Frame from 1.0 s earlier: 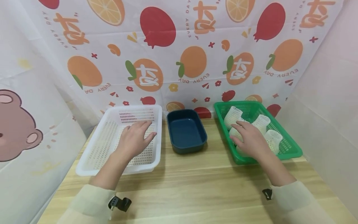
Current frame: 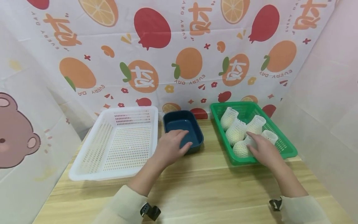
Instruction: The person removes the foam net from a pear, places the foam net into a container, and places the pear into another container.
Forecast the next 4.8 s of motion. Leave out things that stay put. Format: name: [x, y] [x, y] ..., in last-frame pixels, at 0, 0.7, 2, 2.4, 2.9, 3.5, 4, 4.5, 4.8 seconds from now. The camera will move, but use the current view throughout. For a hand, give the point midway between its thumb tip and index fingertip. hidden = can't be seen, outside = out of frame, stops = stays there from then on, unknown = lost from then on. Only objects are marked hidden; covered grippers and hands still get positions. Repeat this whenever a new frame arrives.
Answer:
yellow pear: [241, 149] [241, 150] [242, 145] [238, 146] [224, 154] [202, 159] [192, 164] [188, 170] [188, 172]
white foam net: [244, 146] [243, 147] [244, 140] [236, 141] [222, 154] [201, 156] [193, 160] [188, 163] [187, 164]
left hand: [181, 138] [216, 152] [228, 149] [231, 143] [220, 152] [196, 158] [187, 163] [182, 168] [182, 169]
right hand: [239, 139] [237, 141] [244, 133] [238, 133] [218, 143] [195, 147] [187, 159] [182, 165] [181, 165]

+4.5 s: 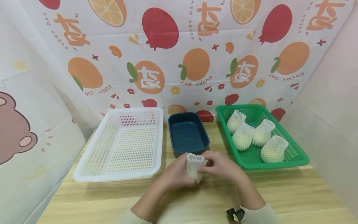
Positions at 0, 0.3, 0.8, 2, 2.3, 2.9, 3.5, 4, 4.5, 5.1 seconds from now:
left hand: [186, 171] [187, 173] [188, 171] [187, 162] stops

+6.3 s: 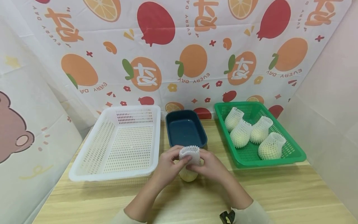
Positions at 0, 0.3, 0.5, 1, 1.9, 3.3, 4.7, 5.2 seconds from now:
white foam net: [190, 156] [191, 155] [191, 153] [192, 151] [186, 146] [190, 133] [184, 136] [183, 138]
left hand: [182, 157] [182, 156] [182, 156] [181, 155] [178, 148] [167, 131] [184, 146] [190, 158]
right hand: [177, 162] [178, 160] [180, 158] [182, 155] [178, 155] [193, 134] [183, 131] [183, 132]

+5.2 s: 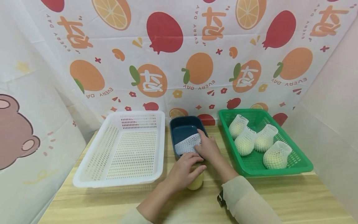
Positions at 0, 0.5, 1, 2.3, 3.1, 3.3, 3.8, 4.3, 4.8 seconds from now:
yellow pear: [195, 180] [194, 181] [194, 180] [195, 175] [186, 164] [185, 162] [186, 157] [187, 151] [185, 151]
white foam net: [188, 144] [185, 148] [186, 148] [193, 147] [203, 146] stops
left hand: [195, 165] [194, 168] [193, 172] [191, 164] [178, 151] [177, 150] [177, 145] [177, 145] [171, 143]
right hand: [187, 138] [182, 146] [181, 151] [184, 147] [174, 154] [171, 157] [173, 155] [177, 149] [179, 146]

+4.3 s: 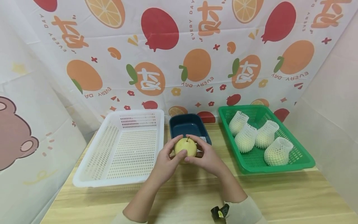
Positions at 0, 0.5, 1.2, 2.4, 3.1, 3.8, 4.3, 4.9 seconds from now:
yellow pear: [185, 149] [182, 149] [172, 146] [143, 152] [148, 162] [148, 165] [148, 166] [150, 168]
left hand: [175, 143] [169, 142] [166, 140] [138, 150] [142, 166] [142, 168] [141, 165] [155, 149]
right hand: [175, 147] [177, 144] [167, 146] [143, 162] [144, 169] [144, 169] [167, 153] [221, 135]

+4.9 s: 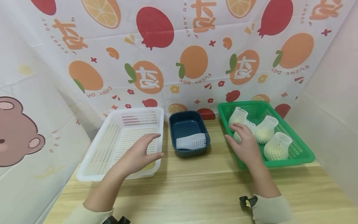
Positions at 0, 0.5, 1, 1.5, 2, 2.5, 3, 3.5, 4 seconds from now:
pear wrapped in white foam net: [277, 147] [277, 147] [277, 147] [276, 147] [273, 147] [268, 141] [253, 138] [238, 140] [219, 146]
left hand: [153, 146] [197, 152] [229, 156] [239, 163] [238, 164] [239, 155] [233, 142] [223, 142] [204, 149]
right hand: [218, 131] [258, 125] [274, 129] [269, 138] [269, 137] [266, 129] [255, 127] [239, 127] [218, 133]

